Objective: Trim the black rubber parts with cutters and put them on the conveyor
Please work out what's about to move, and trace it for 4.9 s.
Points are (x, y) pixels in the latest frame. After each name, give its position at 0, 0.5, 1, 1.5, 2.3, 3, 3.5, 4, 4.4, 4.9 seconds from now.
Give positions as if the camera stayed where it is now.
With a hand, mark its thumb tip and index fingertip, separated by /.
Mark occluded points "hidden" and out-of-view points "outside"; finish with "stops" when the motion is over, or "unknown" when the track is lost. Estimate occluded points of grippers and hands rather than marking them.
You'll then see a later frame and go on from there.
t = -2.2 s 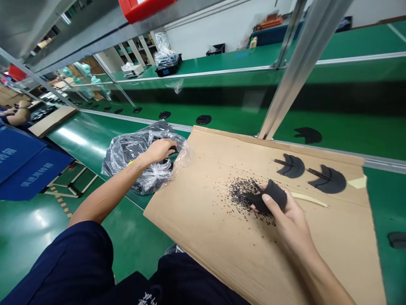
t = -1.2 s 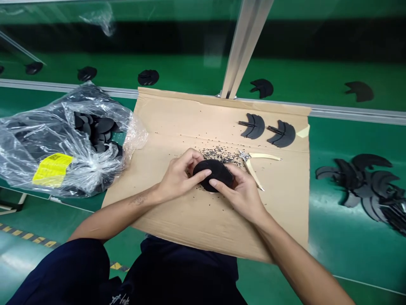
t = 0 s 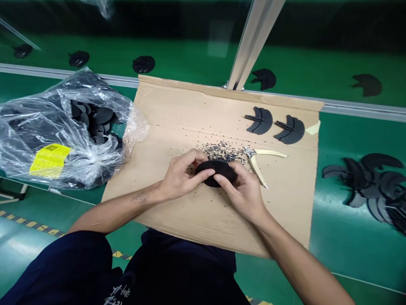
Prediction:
cream-handled cutters: (261, 161) (261, 161) (261, 161) (261, 161) (261, 161) (261, 161) (261, 161) (261, 161) (252, 157) (233, 169)
black notched rubber part: (222, 173) (222, 175) (214, 176) (211, 182) (213, 184) (207, 180) (205, 192) (210, 178) (201, 167) (205, 164)
left hand: (214, 169)/(207, 165) (214, 171)/(207, 165) (215, 181)/(219, 165) (215, 186)/(220, 170) (213, 186)/(220, 176) (213, 188)/(218, 175) (212, 187)/(213, 186) (214, 187)/(220, 173) (207, 167)/(208, 158) (208, 170)/(211, 158)
right hand: (214, 173)/(218, 173) (215, 173)/(218, 174) (218, 178)/(214, 176) (213, 183)/(211, 184) (214, 183)/(215, 188) (213, 185)/(212, 179) (213, 189)/(210, 187) (219, 183)/(217, 174) (249, 168)/(255, 147) (227, 177)/(226, 157)

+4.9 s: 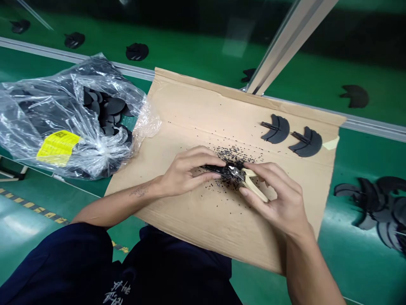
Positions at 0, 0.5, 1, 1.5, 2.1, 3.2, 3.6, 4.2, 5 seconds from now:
cream-handled cutters: (251, 180) (250, 183) (254, 180) (254, 183) (257, 184) (259, 184) (262, 173) (282, 172) (281, 170)
black notched rubber part: (219, 170) (221, 176) (221, 181) (226, 177) (231, 183) (233, 190) (247, 171) (197, 60) (178, 51)
black notched rubber part: (248, 75) (248, 75) (248, 75) (248, 75) (248, 75) (248, 75) (248, 75) (248, 75) (254, 136)
left hand: (221, 177)/(226, 165) (221, 180)/(227, 171) (221, 182)/(231, 171) (222, 177)/(221, 168) (213, 171)/(229, 171) (220, 182)/(232, 174) (224, 165)/(232, 156) (201, 67)/(199, 59) (231, 125)/(230, 126)
right hand: (240, 186)/(242, 165) (238, 185)/(239, 167) (241, 181)/(244, 165) (235, 182)/(242, 166) (248, 180)/(245, 166) (250, 178)/(245, 170) (254, 171)/(257, 160) (280, 168)/(282, 162) (261, 169)/(302, 142)

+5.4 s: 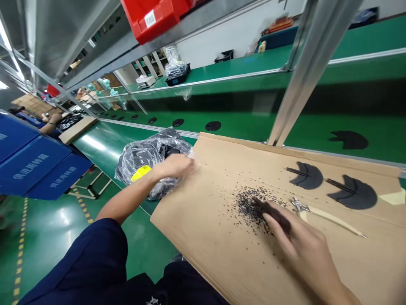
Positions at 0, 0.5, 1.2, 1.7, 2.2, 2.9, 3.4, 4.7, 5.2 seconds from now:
black notched rubber part: (273, 215) (276, 215) (266, 218) (261, 220) (256, 221) (250, 225) (247, 232) (250, 227) (244, 230)
black oval rubber piece: hidden (179, 147) (248, 211) (246, 213) hidden hidden hidden hidden hidden
left hand: (196, 169)/(192, 172) (181, 151)/(182, 144) (254, 209)/(245, 204) (254, 212)/(240, 205) (258, 224)/(257, 210) (254, 228)/(262, 217) (257, 233)/(260, 225) (256, 231)/(261, 223) (258, 240)/(250, 232)
right hand: (267, 218)/(260, 202) (266, 210)/(263, 200) (258, 217)/(257, 211) (254, 218)/(255, 213) (255, 221)/(260, 224) (254, 227)/(246, 220) (254, 233)/(245, 224) (254, 230)/(248, 225) (249, 233)/(243, 229)

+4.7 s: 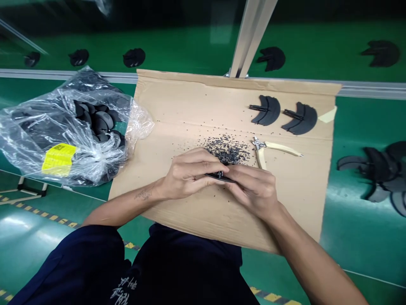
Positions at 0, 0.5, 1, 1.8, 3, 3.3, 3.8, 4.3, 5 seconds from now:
cream-handled cutters: (268, 151) (268, 151) (268, 151) (257, 154) (242, 171) (240, 168) (240, 164) (243, 184) (244, 172)
black notched rubber part: (219, 176) (208, 179) hidden hidden (184, 144) (183, 145) (188, 142) (209, 154) (206, 158)
left hand: (226, 181)/(231, 172) (227, 190)/(219, 184) (221, 175)/(227, 163) (214, 157)/(214, 144) (211, 170)/(218, 162) (213, 169)/(218, 156) (213, 162)/(219, 150) (212, 168)/(223, 161) (207, 163)/(223, 160)
right hand: (224, 178)/(218, 175) (219, 183)/(213, 181) (226, 178)/(226, 161) (249, 159)/(246, 141) (233, 175)/(227, 157) (231, 172)/(226, 156) (232, 165)/(232, 150) (227, 180)/(226, 172) (237, 167)/(232, 156)

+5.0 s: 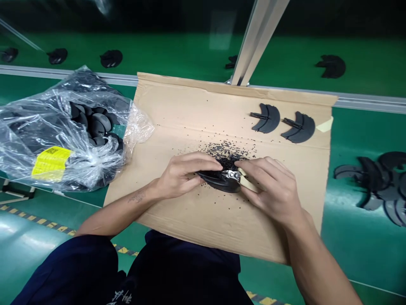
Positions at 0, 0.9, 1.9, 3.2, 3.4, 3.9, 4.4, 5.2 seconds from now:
cream-handled cutters: (245, 180) (254, 165) (272, 160) (268, 158) stops
black notched rubber part: (218, 180) (211, 175) (202, 54) (140, 60) stops
black notched rubber part: (232, 63) (232, 63) (232, 63) (243, 155) (243, 153) (230, 150) (225, 163) (225, 169)
black oval rubber piece: hidden hidden hidden hidden (104, 118) (200, 143) (206, 164) (206, 170)
left hand: (208, 170)/(224, 169) (216, 176)/(223, 166) (215, 57)/(211, 50) (100, 123)/(110, 119) (99, 118)/(102, 118) (195, 134)/(193, 135) (212, 159)/(210, 150) (214, 166)/(211, 156)
right hand: (238, 175)/(233, 163) (243, 164)/(244, 154) (265, 156)/(267, 150) (241, 162)/(235, 158) (241, 162)/(236, 157) (223, 157)/(221, 148) (213, 170)/(215, 162) (215, 167)/(221, 173)

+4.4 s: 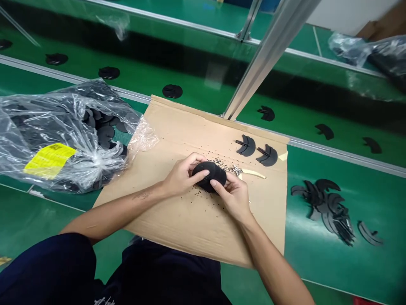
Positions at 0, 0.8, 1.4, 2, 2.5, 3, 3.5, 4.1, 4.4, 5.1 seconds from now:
cream-handled cutters: (247, 173) (247, 173) (247, 173) (247, 173) (247, 173) (247, 173) (247, 173) (247, 173) (247, 173) (234, 175)
black notched rubber part: (215, 176) (214, 181) (213, 182) (211, 180) (207, 184) (206, 184) (206, 186) (196, 187) (203, 179) (208, 171)
left hand: (209, 170)/(206, 163) (210, 175)/(208, 168) (210, 176)/(208, 169) (213, 184)/(213, 173) (212, 187)/(216, 173) (212, 185)/(214, 176) (213, 188)/(214, 178) (211, 184)/(208, 181) (212, 179)/(213, 168) (206, 171)/(212, 164)
right hand: (210, 178)/(210, 173) (212, 176)/(214, 182) (211, 178)/(211, 181) (211, 182)/(209, 180) (208, 183)/(207, 184) (206, 183)/(207, 186) (206, 183)/(205, 184) (211, 184)/(207, 183) (221, 180)/(220, 175) (227, 178)/(226, 164)

